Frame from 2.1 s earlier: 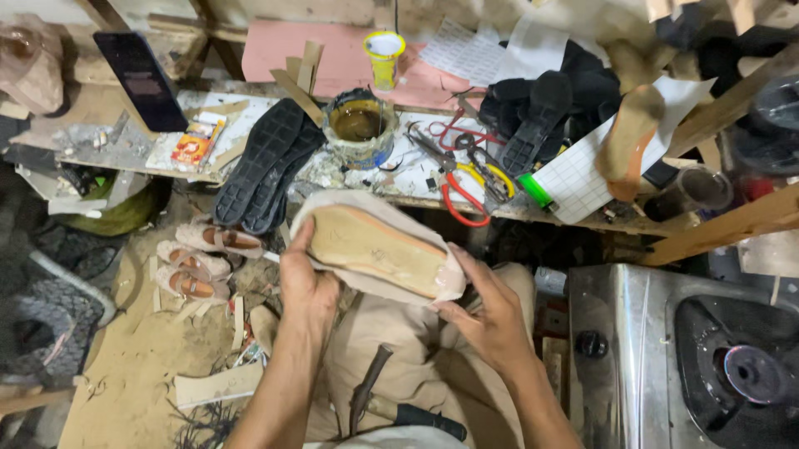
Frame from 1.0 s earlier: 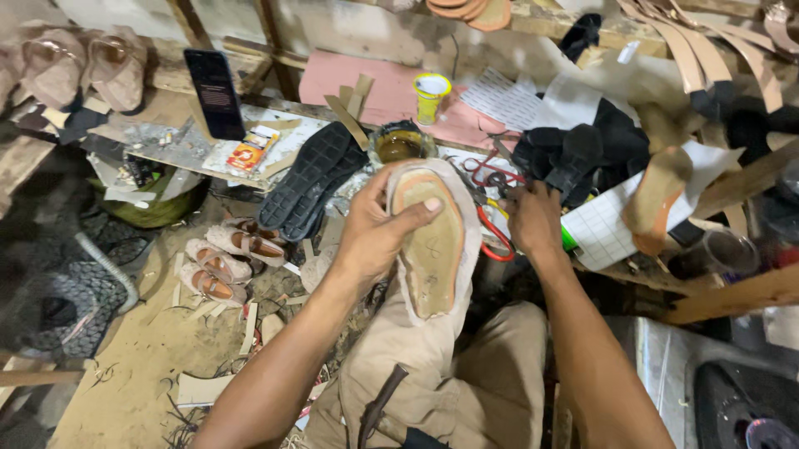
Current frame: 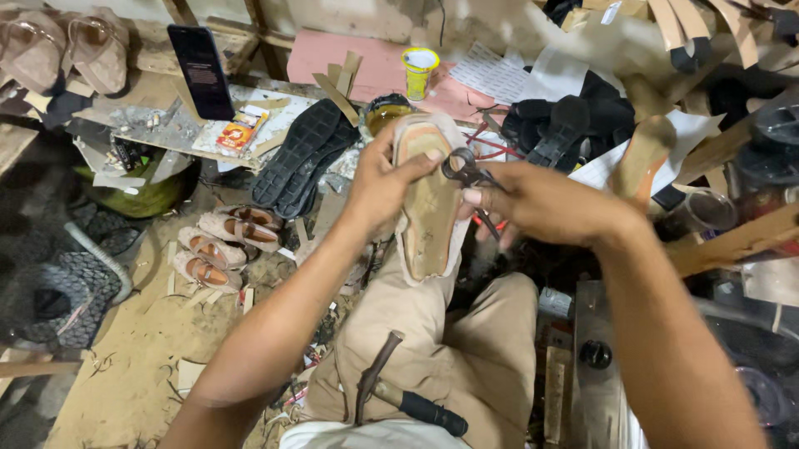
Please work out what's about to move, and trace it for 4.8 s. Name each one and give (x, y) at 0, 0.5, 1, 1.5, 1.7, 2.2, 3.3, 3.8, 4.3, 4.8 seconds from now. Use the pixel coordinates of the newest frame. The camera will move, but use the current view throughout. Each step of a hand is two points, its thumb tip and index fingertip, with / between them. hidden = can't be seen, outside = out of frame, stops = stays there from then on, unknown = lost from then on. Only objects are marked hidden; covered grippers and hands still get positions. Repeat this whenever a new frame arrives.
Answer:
beige shoe on a last: (428, 200) (458, 222) (441, 228) (428, 229) (424, 233) (427, 228) (366, 193) (397, 212) (384, 235) (410, 214)
dark metal pincers: (469, 181) (501, 170) (455, 168) (440, 190) (436, 195) (450, 205) (461, 158) (476, 159) (490, 159) (504, 159)
red-handled scissors: (494, 228) (494, 228) (494, 228) (494, 228) (494, 228) (494, 228) (494, 228) (475, 202) (478, 173) (482, 155)
yellow-handled cutters: (507, 182) (507, 182) (507, 182) (507, 182) (507, 182) (507, 182) (507, 182) (521, 177) (513, 160) (507, 144)
left hand: (435, 160)/(428, 121) (474, 201)/(467, 154) (441, 191)/(446, 144) (433, 214)/(435, 154) (417, 171)/(443, 169) (416, 180)/(413, 162) (331, 148)/(341, 142) (367, 186)/(372, 172) (357, 223)/(353, 212) (386, 198)/(385, 190)
right hand: (470, 193)/(460, 200) (503, 195)/(542, 226) (462, 208)/(476, 187) (455, 220)/(463, 207) (459, 232)/(467, 221) (452, 230)/(449, 220) (456, 186)/(456, 177) (449, 155)/(457, 145) (481, 106)/(489, 91) (475, 172)/(484, 164)

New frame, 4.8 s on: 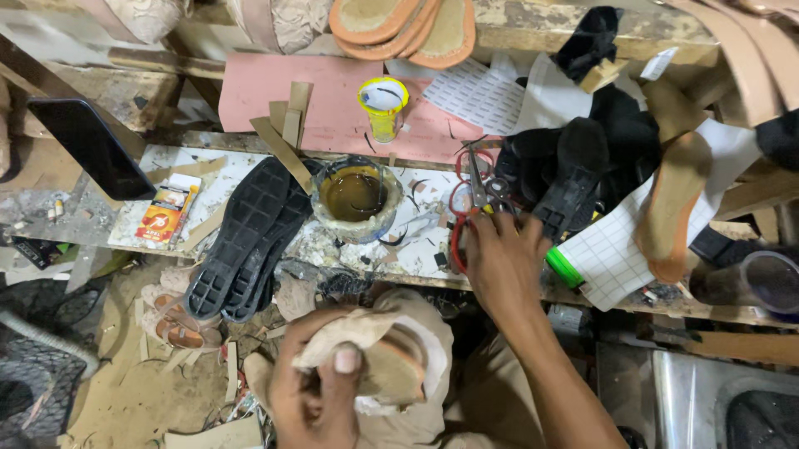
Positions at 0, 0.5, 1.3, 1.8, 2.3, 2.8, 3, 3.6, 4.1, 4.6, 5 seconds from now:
beige shoe on a last: (381, 359) (425, 344) (462, 418) (443, 441) (404, 377) (410, 413) (414, 424) (427, 436) outside outside (433, 442)
cobbler's hammer with black grip: outside outside outside outside outside outside (548, 422) outside (649, 432) (521, 434) (508, 408)
yellow-handled cutters: (502, 208) (503, 222) (504, 242) stops
left hand: (345, 348)/(346, 318) (412, 297)/(412, 262) (472, 400)/(482, 372) (443, 404)/(445, 378) (388, 320)/(382, 302) (398, 358)/(391, 345) (406, 374)/(400, 360) (422, 389)/(399, 351) (422, 420)/(411, 380) (428, 427)/(424, 390) (420, 396)/(411, 350)
right hand: (465, 238)/(475, 224) (449, 186)/(459, 179) (501, 394)/(537, 368) (448, 401)/(488, 360) outside outside outside outside outside outside outside

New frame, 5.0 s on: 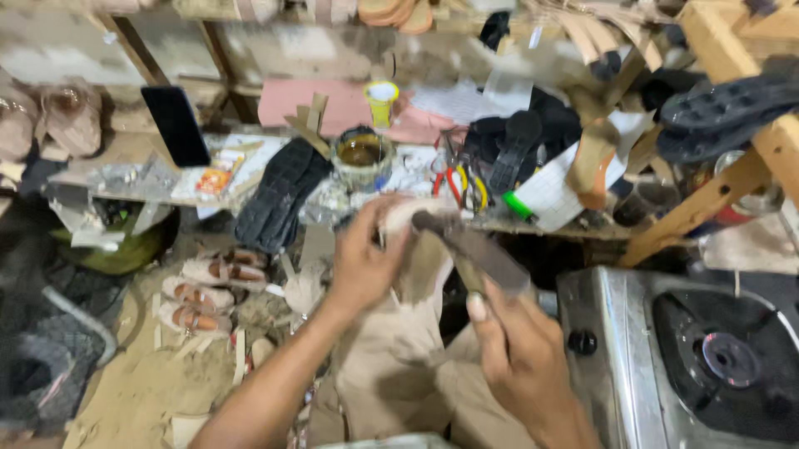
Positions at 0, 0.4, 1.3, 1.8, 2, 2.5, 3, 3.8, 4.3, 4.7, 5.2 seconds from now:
beige shoe on a last: (419, 253) (387, 218) (468, 239) (411, 235) (391, 251) (395, 267) (426, 279) (530, 291) (797, 425) (634, 365) (404, 376)
cobbler's hammer with black grip: (472, 258) (391, 387) (390, 403) (390, 403) (390, 403) (390, 403) (390, 403) (390, 403) (390, 403) (390, 403) hidden
left hand: (410, 220)/(404, 189) (384, 190)/(369, 161) (414, 218)/(441, 225) (408, 283)/(402, 232) (385, 280)/(385, 251) (380, 274)/(377, 247) (407, 255)/(417, 251) (505, 269)/(504, 259) (427, 264)/(441, 256) (482, 322)/(490, 299) (386, 337)/(395, 317)
right hand: (483, 310)/(490, 278) (411, 412)/(408, 374) (489, 270)/(509, 238) (445, 271)/(425, 240) (409, 273)/(411, 231) (418, 270)/(418, 247) (437, 263)/(444, 239) (545, 309)/(544, 292) outside (673, 369)/(669, 380) (444, 324)/(422, 313)

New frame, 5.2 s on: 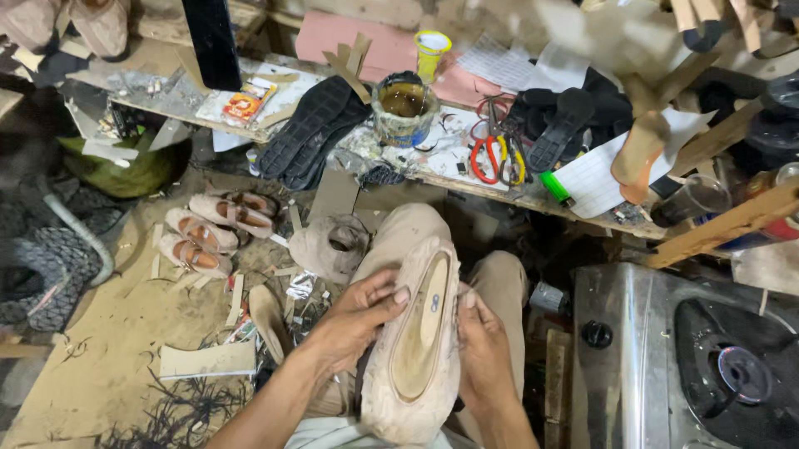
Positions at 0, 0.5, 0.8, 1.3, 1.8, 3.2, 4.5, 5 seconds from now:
beige shoe on a last: (416, 339) (424, 359) (420, 363) (437, 374) (423, 368) (418, 376) (444, 356) (396, 334)
left hand: (404, 297)/(413, 279) (409, 313)/(410, 318) (413, 316)/(411, 324) (431, 344)/(438, 324) (419, 329)/(423, 321) (405, 340)/(404, 343) (459, 314)/(445, 266) (402, 303)/(395, 260)
right hand: (467, 293)/(443, 280) (472, 318)/(468, 317) (483, 317)/(480, 295) (486, 330)/(466, 328) (477, 332)/(468, 312) (454, 352)/(461, 335) (465, 308)/(439, 293) (444, 309)/(435, 277)

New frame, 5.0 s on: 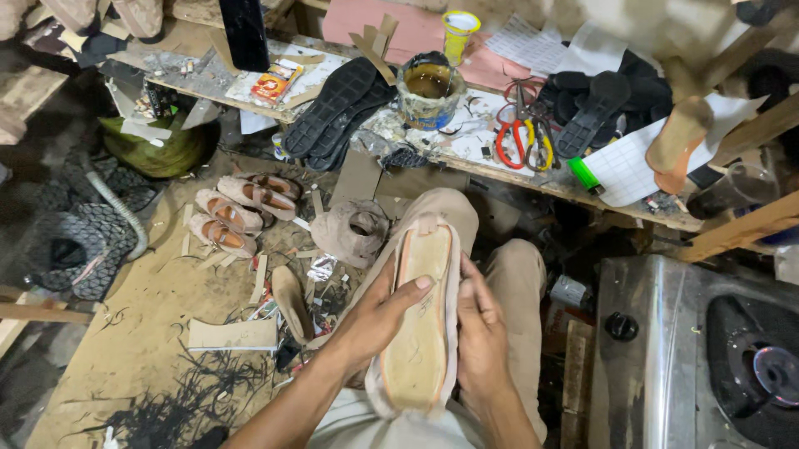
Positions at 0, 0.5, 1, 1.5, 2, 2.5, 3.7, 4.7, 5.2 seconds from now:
beige shoe on a last: (418, 314) (465, 235) (473, 232) (475, 219) (469, 223) (476, 227) (464, 242) (466, 236) (467, 236)
left hand: (426, 283)/(419, 242) (469, 199)/(475, 181) (469, 196)/(467, 191) (461, 206)/(453, 176) (466, 211)/(455, 177) (479, 233)/(466, 202) (476, 170)/(483, 155) (457, 163)/(459, 148) (470, 167)/(471, 149)
right hand: (467, 291)/(459, 260) (481, 215)/(500, 175) (491, 206)/(508, 176) (483, 202)/(500, 172) (479, 198)/(496, 164) (486, 201)/(504, 171) (481, 219)/(488, 198) (713, 282)/(747, 265) (489, 231)/(496, 221)

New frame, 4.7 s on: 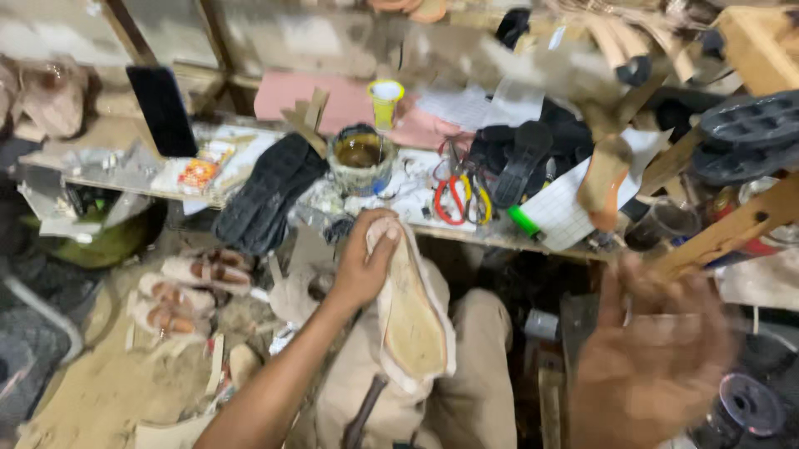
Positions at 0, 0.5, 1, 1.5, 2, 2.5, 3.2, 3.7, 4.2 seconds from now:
left hand: (392, 232)/(392, 217) (404, 235)/(402, 217) (401, 237)/(398, 215) (406, 246)/(405, 221) (407, 242)/(401, 220) (424, 250)/(396, 211) (409, 252)/(395, 220) (415, 260)/(400, 227) (416, 258)/(400, 226)
right hand: (649, 337)/(676, 316) (433, 298)/(439, 287) (417, 297)/(426, 279) (421, 300)/(424, 291) (405, 320)/(414, 295) (411, 309)/(413, 301) (424, 332)/(426, 304) (428, 294)/(426, 284) (477, 194)/(476, 192)

